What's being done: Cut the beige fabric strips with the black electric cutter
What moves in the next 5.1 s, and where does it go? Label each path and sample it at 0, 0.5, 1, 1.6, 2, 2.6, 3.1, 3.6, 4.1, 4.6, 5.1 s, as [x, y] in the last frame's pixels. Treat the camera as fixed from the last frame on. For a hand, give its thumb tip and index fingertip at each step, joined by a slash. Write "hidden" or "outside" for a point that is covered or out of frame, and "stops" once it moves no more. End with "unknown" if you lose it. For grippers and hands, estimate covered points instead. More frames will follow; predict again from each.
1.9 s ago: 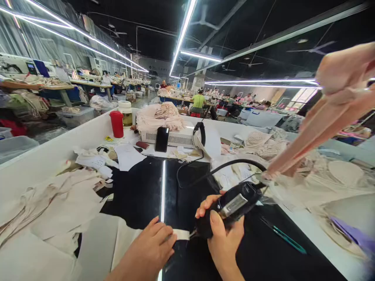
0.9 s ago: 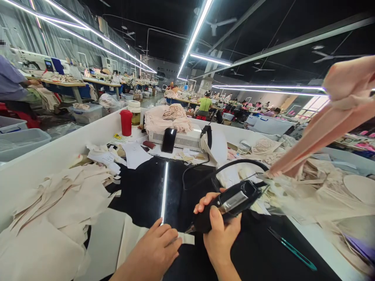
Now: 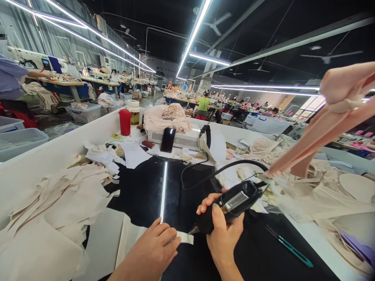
black electric cutter: [231, 205] [230, 212] [238, 214] [238, 216] [237, 215] [235, 211] [231, 213] [229, 211] [239, 211] [242, 218] [243, 227]
left hand: [171, 246]/[179, 245] [174, 245]/[182, 243] [171, 245]/[181, 246] [161, 245]/[177, 240] [163, 250]/[184, 248] [162, 246]/[183, 247] [168, 245]/[183, 245] [169, 243]/[183, 244] [147, 255]/[167, 243] [143, 248]/[165, 234] [141, 246]/[162, 239]
right hand: [213, 200]/[223, 194] [212, 208]/[219, 199] [219, 209]/[227, 200] [218, 214]/[228, 204] [216, 212]/[226, 202] [215, 208]/[225, 199] [213, 210]/[222, 200] [211, 207]/[220, 200] [220, 208]/[230, 199] [219, 215]/[231, 206] [218, 221]/[231, 213]

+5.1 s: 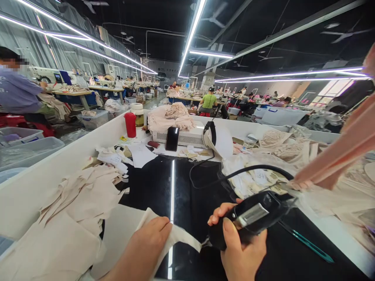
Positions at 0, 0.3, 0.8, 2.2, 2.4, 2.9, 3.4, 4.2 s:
black electric cutter: [248, 218] [248, 218] [258, 214] [253, 229] [253, 230] [243, 217] [226, 207] [217, 200]
left hand: [152, 238]/[171, 232] [163, 240]/[185, 227] [163, 249]/[183, 240] [186, 280]/[187, 245] outside/[187, 245] outside/[185, 248] [184, 279]/[185, 248] [188, 274]/[185, 249]
right hand: [223, 213]/[237, 205] [223, 211]/[236, 205] [231, 212]/[243, 202] [224, 224]/[237, 212] [225, 226]/[237, 213] [221, 215]/[231, 203] [207, 207]/[216, 195] [198, 200]/[208, 192]

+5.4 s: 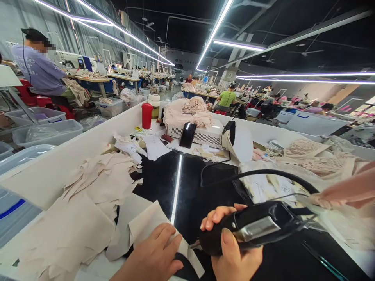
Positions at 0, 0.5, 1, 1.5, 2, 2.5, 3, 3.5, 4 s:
black electric cutter: [252, 229] [252, 239] [236, 216] [235, 210] [222, 207] [218, 205] [217, 199] stops
left hand: [177, 267]/[181, 241] [179, 275]/[182, 248] [178, 262]/[181, 251] [178, 259]/[180, 252] [174, 255]/[179, 249] [171, 259]/[176, 250] [170, 258]/[177, 248] [171, 256]/[169, 233] [170, 262]/[169, 234]
right hand: [222, 224]/[234, 209] [221, 234]/[235, 215] [211, 213]/[222, 199] [209, 205]/[220, 196] [202, 204]/[212, 194] [199, 200]/[210, 191] [195, 199]/[205, 190] [197, 197]/[206, 190] [196, 194]/[201, 196]

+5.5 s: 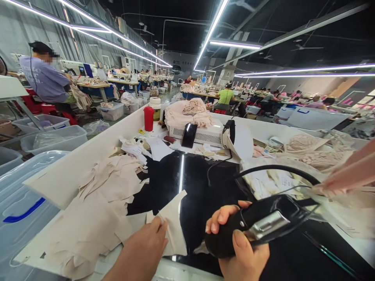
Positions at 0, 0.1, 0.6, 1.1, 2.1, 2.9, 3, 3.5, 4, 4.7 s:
black electric cutter: [259, 225] [257, 228] [249, 221] [249, 219] [253, 219] [232, 201] [233, 201] [224, 193] [240, 217] [241, 216]
beige fabric piece: [169, 225] [170, 223] [170, 222] [166, 223] [164, 218] [165, 215] [165, 214] [166, 214] [168, 222] [171, 235]
left hand: [160, 236]/[167, 229] [161, 237]/[168, 235] [160, 236]/[165, 228] [187, 248]/[191, 252] [184, 250]/[186, 239] [183, 251]/[185, 240] [184, 254]/[185, 239] [184, 250]/[184, 238] unknown
right hand: [235, 224]/[240, 207] [233, 227]/[238, 208] [224, 223]/[232, 205] [225, 218]/[233, 202] [226, 222]/[233, 202] [213, 203]/[220, 189] [212, 201]/[220, 190] [204, 193]/[213, 184] [218, 223]/[224, 201] [218, 219]/[224, 199]

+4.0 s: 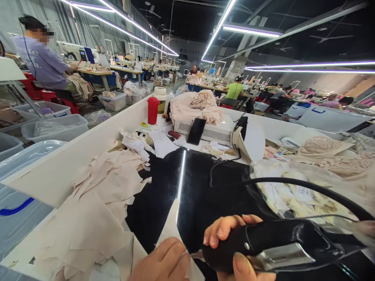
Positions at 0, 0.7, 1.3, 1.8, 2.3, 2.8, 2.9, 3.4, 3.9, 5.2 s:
black electric cutter: [272, 248] [272, 245] [254, 226] [241, 223] [238, 222] [242, 223] [242, 223] [243, 223] [235, 216] [227, 202]
beige fabric piece: [170, 225] [174, 242] [174, 244] [172, 242] [171, 240] [172, 242] [172, 243] [175, 248] [175, 250] [169, 245]
right hand: [241, 250]/[247, 220] [239, 245]/[245, 216] [224, 225]/[233, 206] [207, 223]/[225, 204] [209, 220]/[224, 202] [216, 218]/[226, 206] [215, 217]/[226, 205] [218, 219]/[226, 205] [211, 213]/[223, 201] [203, 200]/[214, 190]

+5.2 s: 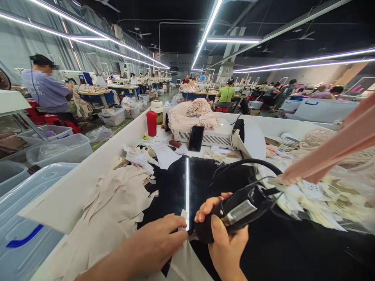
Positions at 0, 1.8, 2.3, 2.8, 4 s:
black electric cutter: [236, 211] hidden [312, 188] stops
beige fabric piece: [185, 264] hidden hidden [196, 193] [201, 184]

